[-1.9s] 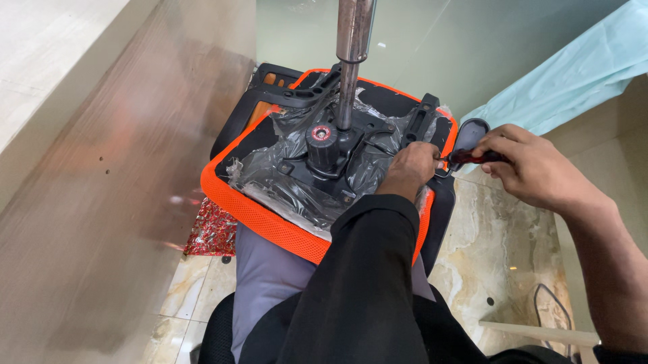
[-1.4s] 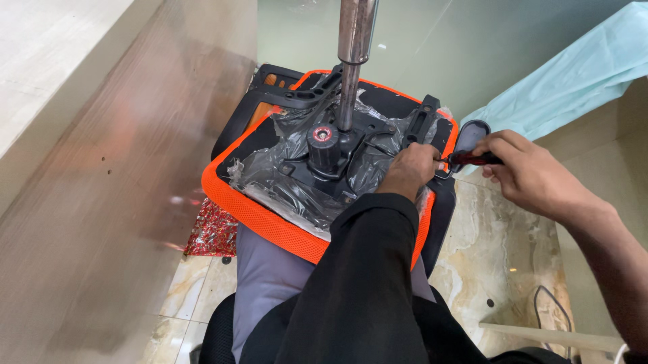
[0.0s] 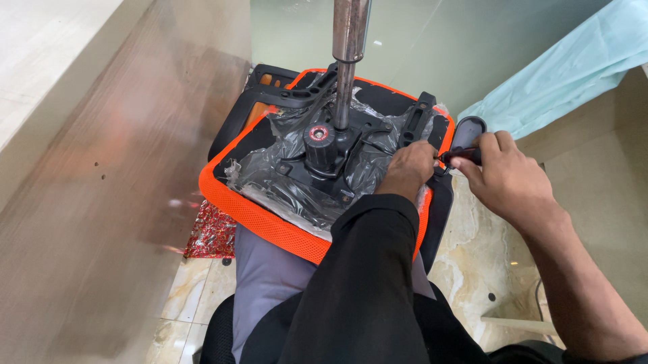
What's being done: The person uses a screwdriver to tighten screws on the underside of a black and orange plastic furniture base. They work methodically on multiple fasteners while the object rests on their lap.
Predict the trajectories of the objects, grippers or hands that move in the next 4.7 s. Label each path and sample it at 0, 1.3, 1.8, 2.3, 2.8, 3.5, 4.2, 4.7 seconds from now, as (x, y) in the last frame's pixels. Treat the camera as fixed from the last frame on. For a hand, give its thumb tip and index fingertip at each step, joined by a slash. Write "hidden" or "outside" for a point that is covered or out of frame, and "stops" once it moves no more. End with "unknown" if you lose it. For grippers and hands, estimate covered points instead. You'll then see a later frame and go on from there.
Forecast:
red and black screwdriver: (464, 156) (472, 159) (473, 152) (473, 146) stops
right hand: (455, 161)/(480, 148) (472, 161)/(481, 155) (480, 155)/(493, 149) (476, 148)/(484, 130) (469, 144)/(487, 138) (476, 130)/(490, 136) (474, 159)/(476, 136) (461, 159)/(470, 132)

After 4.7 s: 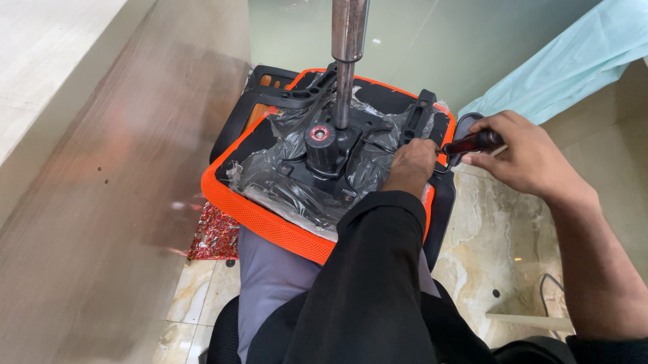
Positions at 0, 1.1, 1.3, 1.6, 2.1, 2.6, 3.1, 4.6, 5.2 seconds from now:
right hand: (459, 158)/(468, 131) (461, 165)/(460, 142) (459, 149)/(477, 134) (464, 162)/(467, 140) (467, 164)/(468, 142) (466, 165)/(471, 138) (474, 160)/(476, 134) (466, 128)/(474, 110) (476, 141)/(473, 121)

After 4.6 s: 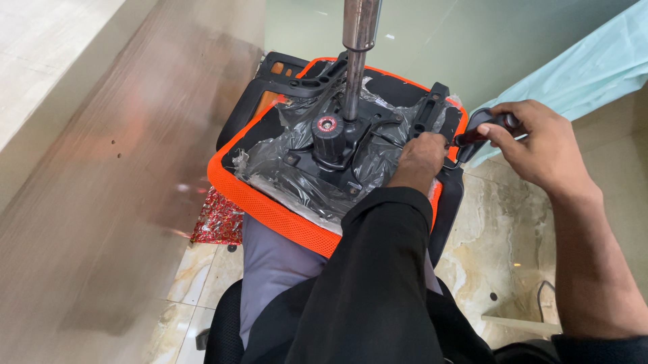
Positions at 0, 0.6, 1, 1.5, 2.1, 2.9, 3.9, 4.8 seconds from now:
red and black screwdriver: (479, 132) (478, 135) (483, 134) (485, 139) (483, 137) (485, 118) (481, 117) (480, 121)
left hand: (445, 151)/(443, 143) (446, 150)/(445, 143) (442, 147)/(446, 143) (444, 152)/(444, 144) (446, 145)/(445, 141) (439, 150)/(441, 139) (432, 146)/(434, 138) (440, 154)/(447, 144)
right hand: (483, 127)/(492, 108) (492, 140)/(490, 120) (497, 141)/(499, 118) (492, 150)/(501, 120) (498, 137)/(496, 123) (491, 116)/(503, 91) (478, 112)/(503, 92) (475, 124)/(485, 96)

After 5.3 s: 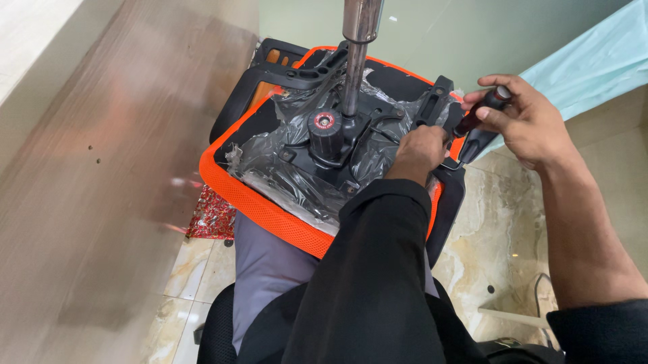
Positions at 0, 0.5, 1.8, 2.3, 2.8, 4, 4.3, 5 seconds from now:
red and black screwdriver: (476, 115) (474, 115) (494, 142) stops
left hand: (447, 153)/(445, 142) (445, 149)/(442, 146) (452, 154)/(448, 146) (452, 154)/(449, 142) (453, 155)/(448, 146) (457, 152)/(448, 152) (459, 161)/(448, 148) (451, 156)/(446, 145)
right hand: (479, 111)/(479, 81) (473, 106)/(482, 87) (498, 138)/(511, 124) (505, 150)/(509, 142) (505, 141)/(512, 130) (508, 138)/(519, 120) (507, 134)/(518, 126) (494, 140)/(517, 116)

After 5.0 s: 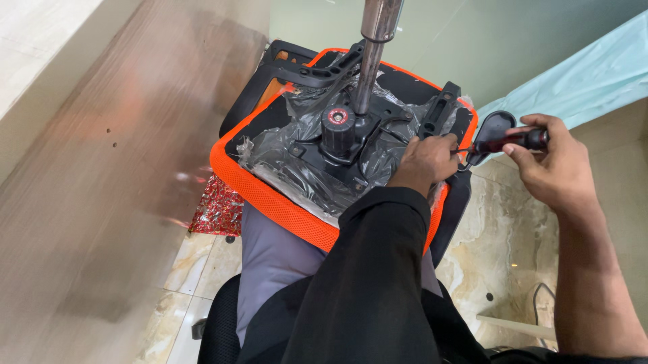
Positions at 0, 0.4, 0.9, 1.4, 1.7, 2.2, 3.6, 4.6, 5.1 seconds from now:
left hand: (459, 157)/(454, 146) (462, 156)/(454, 150) (472, 149)/(457, 147) (471, 149)/(456, 146) (469, 151)/(454, 154) (466, 146)/(457, 147) (462, 152)/(454, 147) stops
right hand: (505, 141)/(528, 117) (496, 147)/(516, 120) (508, 145)/(528, 119) (506, 140)/(526, 125) (513, 146)/(526, 119) (507, 142)/(511, 127) (512, 149)/(510, 131) (507, 143)/(517, 131) (514, 136)/(534, 132)

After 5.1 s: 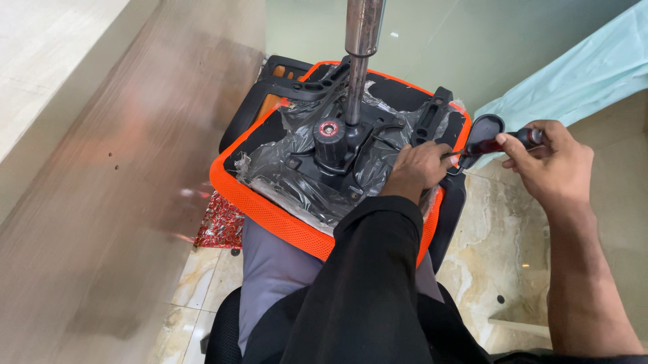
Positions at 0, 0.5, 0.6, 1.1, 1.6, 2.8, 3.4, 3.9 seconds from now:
right hand: (504, 139)/(523, 133) (509, 140)/(516, 135) (503, 138)/(513, 130) (503, 148)/(517, 121) (497, 144)/(513, 136) (507, 146)/(516, 130) (507, 138)/(515, 140) (505, 139)/(515, 150)

